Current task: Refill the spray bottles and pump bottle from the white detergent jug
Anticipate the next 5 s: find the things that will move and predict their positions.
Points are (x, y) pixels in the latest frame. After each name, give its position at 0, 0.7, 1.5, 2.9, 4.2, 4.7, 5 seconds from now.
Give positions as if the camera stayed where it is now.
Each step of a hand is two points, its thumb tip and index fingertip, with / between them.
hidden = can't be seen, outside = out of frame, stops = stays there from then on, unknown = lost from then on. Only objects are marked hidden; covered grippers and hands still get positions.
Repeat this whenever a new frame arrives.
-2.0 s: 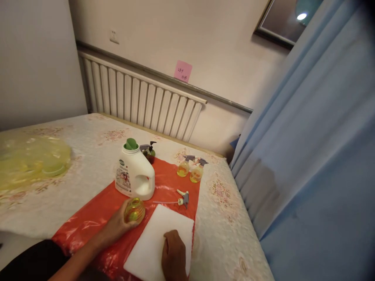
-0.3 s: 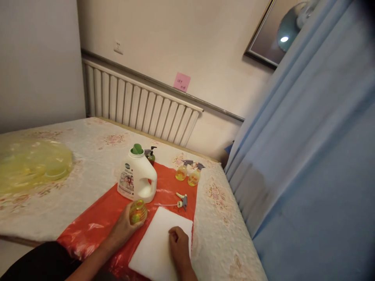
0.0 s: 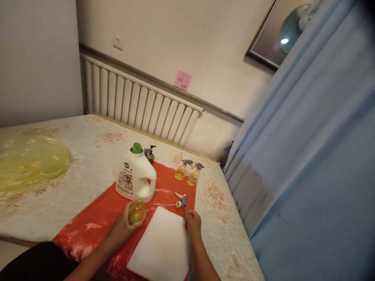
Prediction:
yellow spray bottle: (137, 213) (136, 214) (136, 214) (138, 221) stops
gray and cream spray head: (182, 201) (180, 200) (185, 202) (194, 204) (145, 207) (145, 208) (143, 210)
left hand: (142, 217)/(136, 201) (140, 219)/(135, 203) (141, 218)/(136, 202) (143, 229)/(139, 209) (141, 230)/(141, 210) stops
right hand: (186, 207)/(186, 208) (179, 201)/(178, 202) (184, 195)/(185, 193) (187, 203)/(191, 201) (140, 212)/(146, 206) (136, 214)/(137, 209) (137, 214)/(136, 212)

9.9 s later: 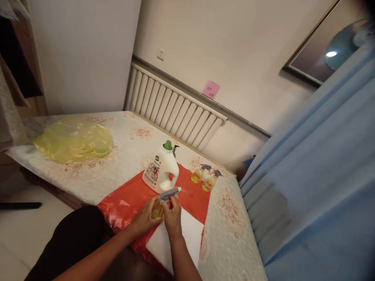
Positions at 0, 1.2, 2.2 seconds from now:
right hand: (164, 202)/(164, 205) (164, 203)/(164, 202) (189, 225)/(184, 223)

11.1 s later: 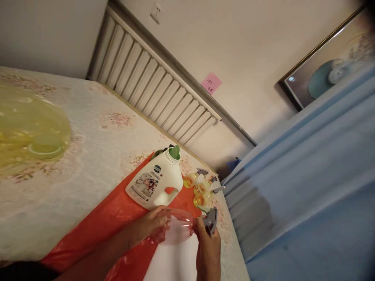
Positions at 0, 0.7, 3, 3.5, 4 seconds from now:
gray and green spray head: (210, 219) (209, 214) (230, 209) (231, 208) (225, 212)
right hand: (199, 216)/(198, 214) (202, 221)/(208, 207) (226, 217)/(229, 213) (227, 218)/(231, 215) (224, 219)/(227, 218)

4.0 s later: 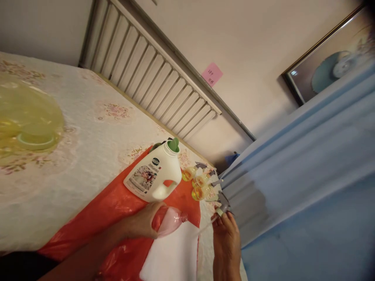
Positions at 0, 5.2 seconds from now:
white detergent jug: (154, 173) (227, 255)
right hand: (222, 211)/(224, 210) (234, 234)/(234, 244)

